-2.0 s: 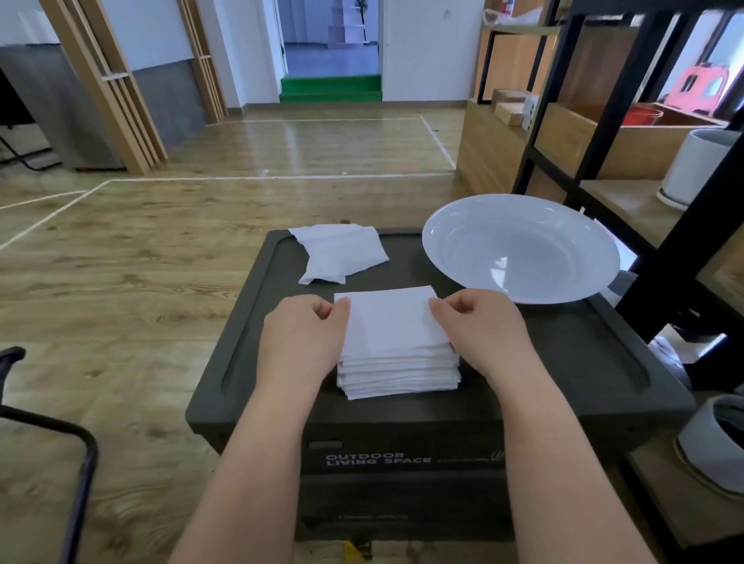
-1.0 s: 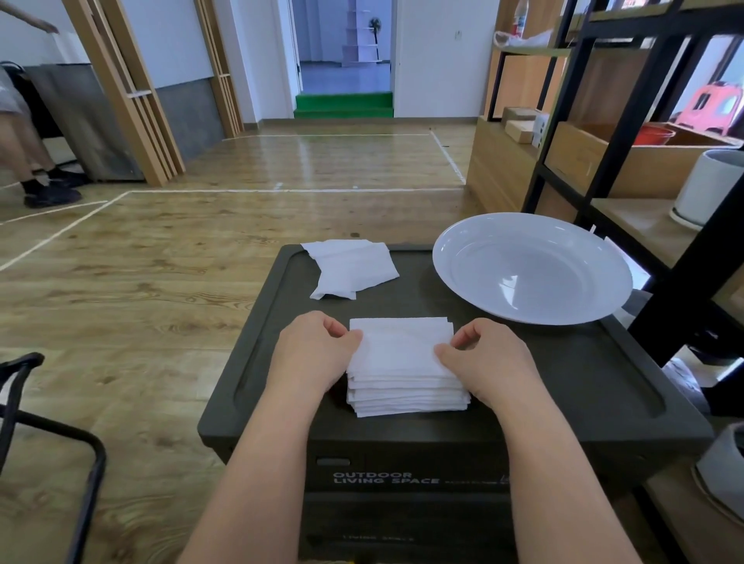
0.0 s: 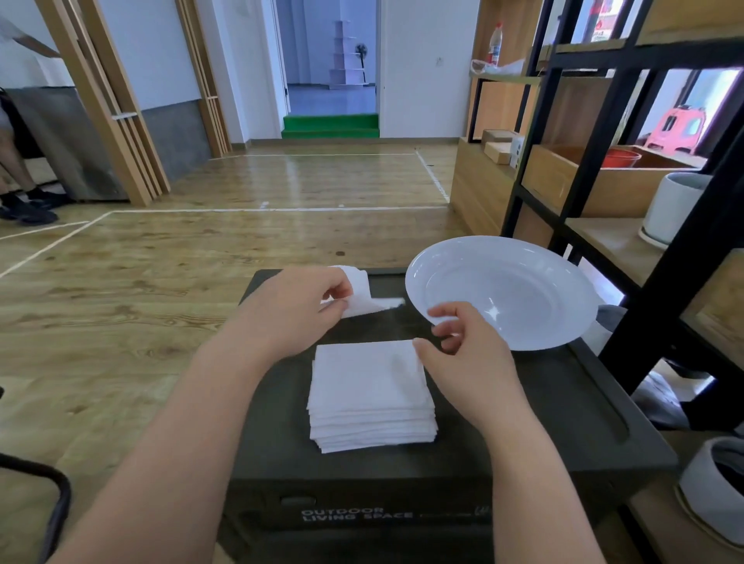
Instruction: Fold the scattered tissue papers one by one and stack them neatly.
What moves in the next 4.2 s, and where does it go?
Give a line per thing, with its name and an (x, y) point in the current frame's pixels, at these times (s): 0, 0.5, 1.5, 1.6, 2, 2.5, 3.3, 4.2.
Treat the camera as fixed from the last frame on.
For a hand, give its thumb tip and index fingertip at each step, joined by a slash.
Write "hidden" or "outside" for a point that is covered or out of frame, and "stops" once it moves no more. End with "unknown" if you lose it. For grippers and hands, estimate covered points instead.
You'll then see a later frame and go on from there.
white tissue: (359, 301) (359, 358) (406, 349) (413, 351) (358, 348) (363, 363) (363, 381) (363, 374)
white tissue: (293, 316) (293, 316) (293, 316) (293, 316) (293, 316) (293, 316) (293, 316) (311, 301)
left hand: (343, 298)/(349, 305) (351, 331)/(350, 339) (353, 317)/(364, 316) (359, 322)/(362, 335) (323, 294)/(334, 313) (320, 324)/(318, 357) (323, 355)/(314, 379) (288, 308)/(300, 310)
right hand: (409, 341)/(422, 308) (403, 317)/(389, 313) (416, 290)/(409, 286) (418, 291)/(408, 286) (413, 294)/(392, 311) (407, 315)/(400, 334) (407, 345)/(416, 362) (413, 311)/(411, 327)

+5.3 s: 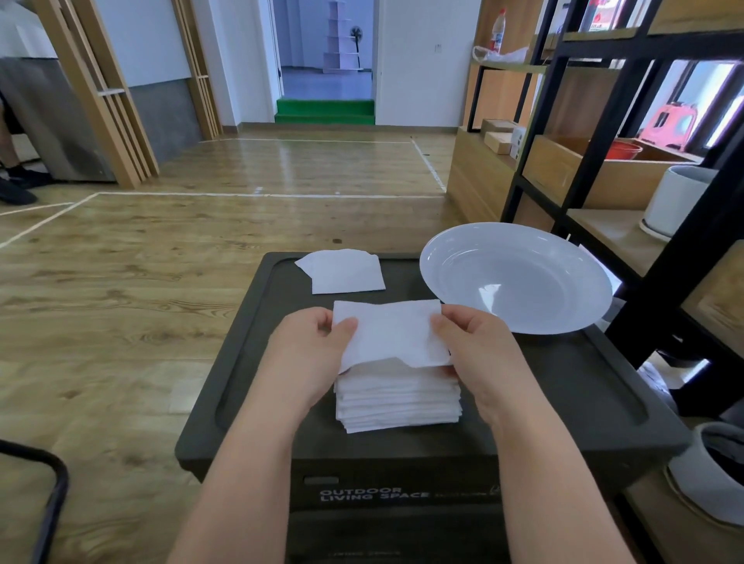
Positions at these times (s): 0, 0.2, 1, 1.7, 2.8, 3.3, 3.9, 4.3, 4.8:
white tissue: (389, 333) (391, 347) (392, 354) (392, 355) hidden hidden hidden hidden hidden
white tissue: (346, 273) (346, 273) (346, 273) (346, 273) (398, 317) (394, 351) (392, 359) (393, 352) (393, 352)
white tissue: (306, 263) (306, 263) (306, 263) (306, 263) (306, 263) (306, 263) (306, 263) (306, 263) (352, 269)
left hand: (349, 313)/(347, 337) (352, 327)/(334, 351) (394, 335)/(389, 325) (348, 290)/(344, 278) (341, 285)/(352, 305) (340, 322)/(341, 344) (342, 331)/(332, 360) (326, 287)/(306, 269) (319, 260)/(318, 265)
right hand: (430, 312)/(412, 322) (432, 316)/(419, 313) (400, 329)/(396, 320) (434, 315)/(436, 314) (419, 298)/(418, 325) (430, 321)/(440, 346) (428, 336)/(439, 350) (481, 298)/(479, 321) (491, 294)/(489, 305)

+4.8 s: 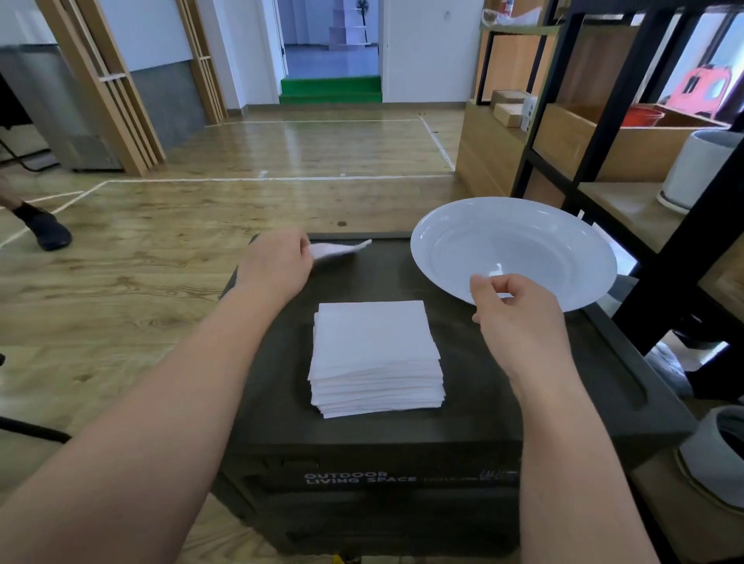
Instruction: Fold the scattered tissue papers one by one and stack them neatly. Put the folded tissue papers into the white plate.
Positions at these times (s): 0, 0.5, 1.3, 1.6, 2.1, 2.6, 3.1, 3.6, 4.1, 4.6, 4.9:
stack of folded white tissues: (375, 362) (375, 362) (375, 362) (375, 362) (375, 362) (380, 360) (384, 352) (384, 348) (368, 326) (374, 316) (394, 312)
white tissue: (332, 249) (346, 324) (355, 302) (368, 320) (370, 339) hidden hidden hidden hidden hidden hidden
left hand: (302, 241)/(303, 246) (310, 288)/(316, 305) (318, 263)/(331, 296) (321, 288)/(321, 314) (333, 313)/(319, 337) (342, 320)/(307, 357) (352, 305)/(327, 344) (354, 298)/(322, 331) (355, 300)/(323, 281) (359, 291)/(348, 287) (351, 284)/(361, 300)
right hand: (477, 271)/(476, 284) (382, 289)/(368, 274) (404, 274)/(396, 289) (417, 286)/(414, 297) (415, 310)/(420, 326) (425, 330)/(431, 342) (429, 332)/(436, 334) (429, 332)/(435, 332) (406, 310)/(423, 313) (401, 306)/(400, 301) (430, 304)/(428, 293)

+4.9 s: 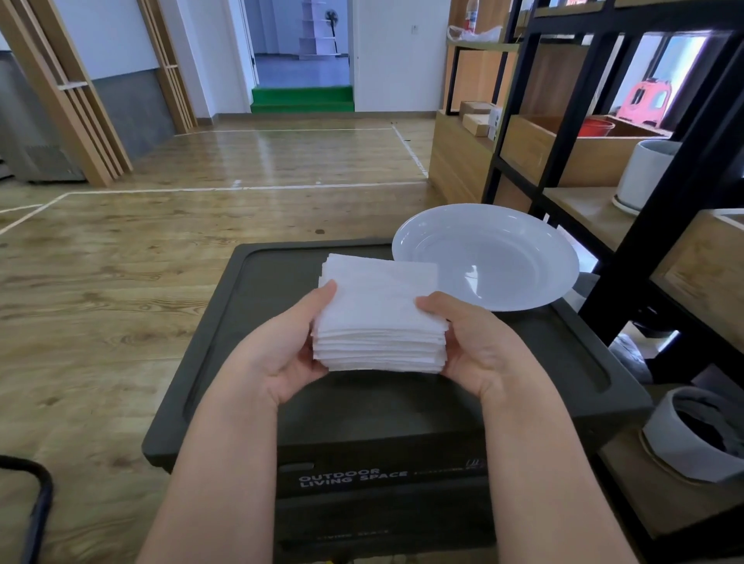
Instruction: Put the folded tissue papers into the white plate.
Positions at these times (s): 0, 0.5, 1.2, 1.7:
stack of folded white tissues: (380, 314) (476, 249) (482, 257) (452, 259)
white plate: (486, 256) (486, 256) (485, 259) (453, 261)
left hand: (339, 289)/(348, 305) (442, 226)/(436, 252) (421, 228)/(410, 228) (362, 265)/(374, 263)
right hand: (413, 306)/(411, 296) (506, 233)/(504, 238) (563, 237)/(564, 241) (538, 256)/(531, 273)

